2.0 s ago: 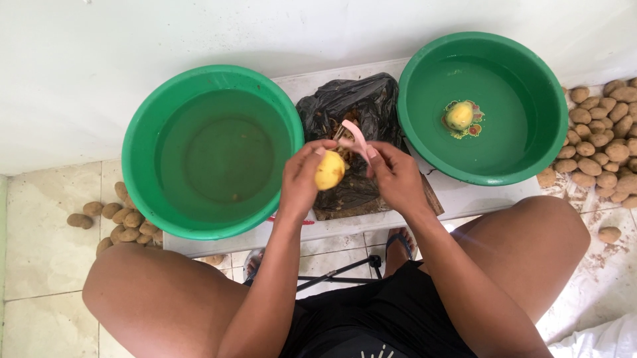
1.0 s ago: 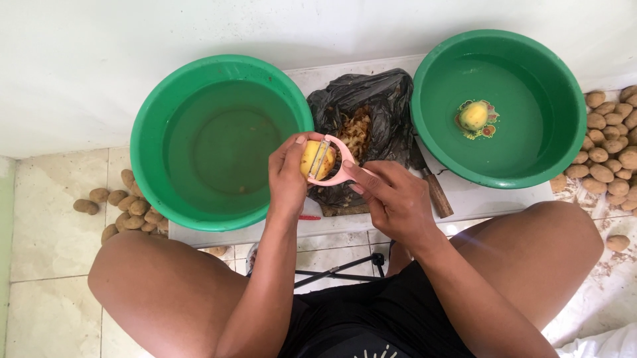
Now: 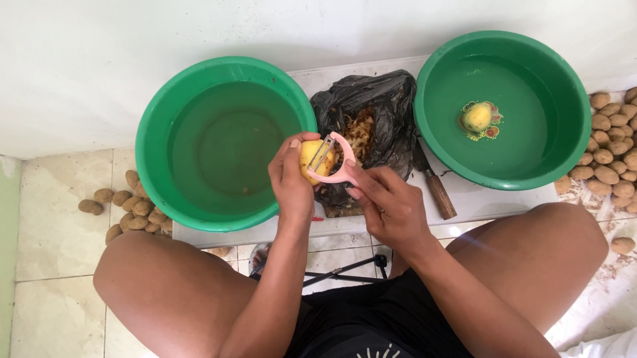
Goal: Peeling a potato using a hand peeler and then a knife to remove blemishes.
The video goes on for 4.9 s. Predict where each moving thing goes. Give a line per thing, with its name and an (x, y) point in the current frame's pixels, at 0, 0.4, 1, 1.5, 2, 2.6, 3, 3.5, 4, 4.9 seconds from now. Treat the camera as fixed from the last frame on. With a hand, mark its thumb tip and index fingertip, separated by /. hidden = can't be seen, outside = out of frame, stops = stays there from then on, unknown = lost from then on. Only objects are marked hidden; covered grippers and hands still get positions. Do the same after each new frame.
partly peeled yellow potato: (316, 161) (312, 160) (303, 159) (300, 157) (297, 157) (301, 161) (313, 160) (316, 164) (313, 168) (304, 164)
pink Y-shaped peeler: (345, 170) (339, 176) (335, 180) (334, 181) (334, 183) (337, 183) (351, 179) (347, 179) (339, 184) (339, 185)
left hand: (296, 143)/(314, 138) (290, 148)/(305, 140) (282, 147)/(299, 137) (278, 146)/(292, 136) (277, 147)/(290, 136) (283, 148)/(301, 138) (308, 153)/(322, 132) (319, 185)/(322, 144) (295, 152)/(318, 147) (284, 145)/(312, 142)
right hand: (355, 187)/(348, 167) (345, 197)/(338, 172) (339, 202)/(334, 177) (339, 204)/(334, 181) (338, 204)/(335, 180) (343, 203)/(338, 185) (359, 196)/(354, 176) (357, 195)/(350, 176) (348, 202)/(342, 182) (349, 202)/(344, 184)

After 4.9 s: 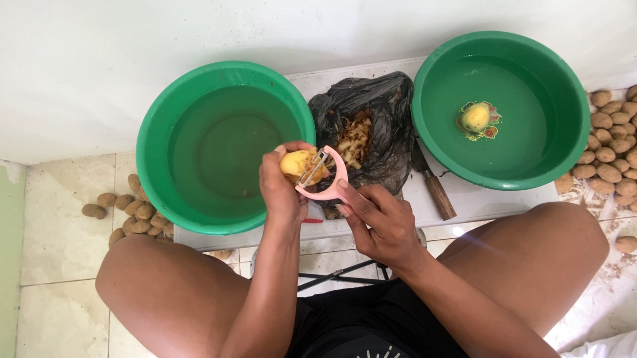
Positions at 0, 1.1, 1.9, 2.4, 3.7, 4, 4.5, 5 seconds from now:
partly peeled yellow potato: (302, 166) (313, 156) (312, 158) (308, 157) (320, 145) (312, 150) (315, 164) (320, 170)
pink Y-shaped peeler: (336, 186) (348, 174) (340, 175) (341, 178) (368, 151) (366, 149) (361, 162) (351, 177)
left hand: (281, 147)/(309, 144) (295, 144)/(312, 136) (286, 142)/(308, 153) (285, 140)/(307, 148) (306, 126)/(320, 125) (297, 139)/(311, 130) (291, 155)/(324, 146) (297, 166)/(327, 153)
right hand: (346, 203)/(341, 185) (356, 191)/(352, 172) (345, 193)/(342, 170) (346, 195)/(342, 175) (371, 165)/(377, 139) (375, 162)/(372, 144) (372, 174)/(372, 152) (364, 189)/(358, 172)

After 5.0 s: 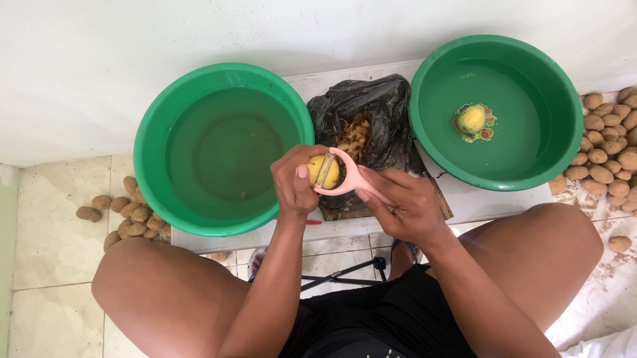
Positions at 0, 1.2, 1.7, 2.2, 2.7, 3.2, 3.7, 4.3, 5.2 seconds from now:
partly peeled yellow potato: (321, 171) (322, 172) (306, 155) (335, 165) (311, 154) (317, 164) (317, 165) (309, 165) (282, 159)
pink Y-shaped peeler: (352, 178) (359, 180) (379, 163) (365, 165) (375, 156) (364, 159) (346, 176) (339, 179) (334, 188)
left hand: (298, 166)/(328, 154) (292, 156)/(318, 135) (277, 141)/(304, 130) (311, 149)/(336, 140) (294, 138)/(305, 126) (290, 143)/(319, 141) (294, 141)/(317, 146) (292, 144)/(308, 149) (256, 144)/(276, 142)
right hand: (366, 189)/(359, 172) (374, 191)/(363, 174) (390, 179)/(387, 162) (372, 184)/(373, 162) (381, 170)/(382, 154) (368, 181)/(366, 179) (354, 193)/(350, 175) (348, 198)/(344, 178) (341, 206)/(335, 190)

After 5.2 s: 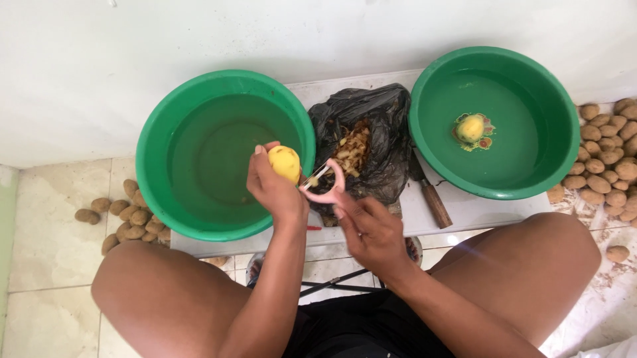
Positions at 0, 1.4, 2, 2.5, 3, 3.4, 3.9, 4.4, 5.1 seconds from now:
partly peeled yellow potato: (284, 164) (319, 169) (318, 174) (319, 162) (315, 169) (312, 170) (306, 165) (300, 167) (300, 166)
pink Y-shaped peeler: (335, 193) (355, 177) (359, 178) (352, 169) (342, 177) (344, 178) (336, 181) (332, 188) (334, 187)
left hand: (259, 148)/(279, 147) (306, 152)/(322, 148) (307, 157)/(332, 150) (309, 144)/(318, 142) (306, 151)/(319, 152) (304, 150)/(318, 152) (287, 156)/(298, 150) (277, 162)/(288, 155) (278, 169)/(283, 156)
right hand: (341, 211)/(336, 195) (366, 189)/(360, 172) (372, 188)/(365, 173) (363, 183)/(360, 163) (354, 192)/(348, 169) (357, 192)/(349, 171) (344, 200)/(345, 177) (342, 209)/(343, 183) (342, 208)/(342, 183)

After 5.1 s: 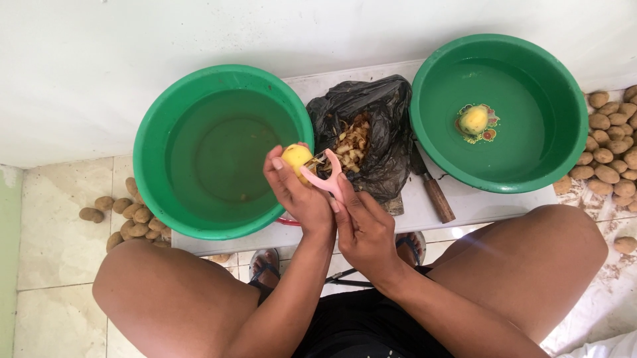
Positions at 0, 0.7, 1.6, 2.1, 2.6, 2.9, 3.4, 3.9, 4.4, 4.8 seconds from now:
partly peeled yellow potato: (298, 161) (312, 164) (298, 156) (288, 155) (308, 159) (318, 163) (338, 171) (345, 175) stops
pink Y-shaped peeler: (332, 182) (342, 175) (336, 180) (358, 155) (374, 152) (372, 150) (373, 148) (372, 151) (374, 151) (378, 148)
left hand: (275, 165)/(280, 152) (299, 147)/(322, 138) (275, 147)/(297, 138) (263, 143)/(283, 135) (287, 142)/(309, 138) (299, 145)/(320, 142) (328, 152)/(343, 149) (343, 157)/(351, 143) (351, 160)/(353, 144) (350, 158)/(353, 142)
right hand: (341, 203)/(340, 178) (351, 194)/(352, 170) (345, 198)/(343, 173) (362, 175)/(362, 153) (380, 168)/(378, 148) (382, 166)/(379, 154) (381, 164)/(381, 144) (383, 165)/(381, 152) (382, 167)/(382, 146) (386, 166)/(385, 144)

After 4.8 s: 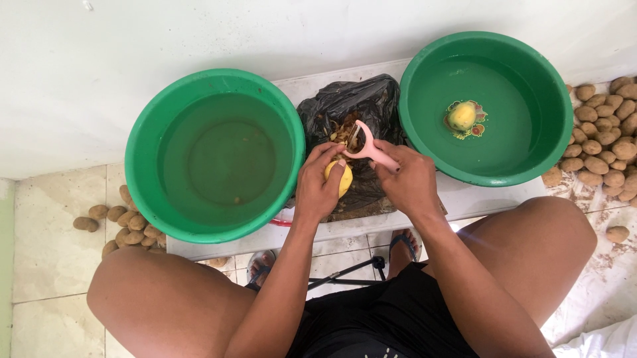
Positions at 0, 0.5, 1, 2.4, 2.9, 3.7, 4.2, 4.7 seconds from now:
partly peeled yellow potato: (338, 177) (336, 176) (336, 175) (295, 164) (304, 152) (292, 162) (289, 158) (298, 162)
pink Y-shaped peeler: (368, 148) (388, 137) (390, 136) (327, 185) (343, 172) (329, 184) (342, 172) (363, 146)
left hand: (340, 159)/(343, 143) (333, 157)/(333, 136) (329, 155)/(337, 138) (264, 159)/(285, 151) (286, 152)/(294, 133) (265, 157)/(283, 146) (258, 151)/(277, 139) (277, 147)/(294, 140)
right hand: (376, 165)/(375, 144) (392, 154)/(397, 133) (392, 153)/(399, 132) (335, 204)/(329, 178) (352, 190)/(348, 164) (338, 206)/(331, 180) (346, 192)/(339, 192) (369, 162)/(368, 144)

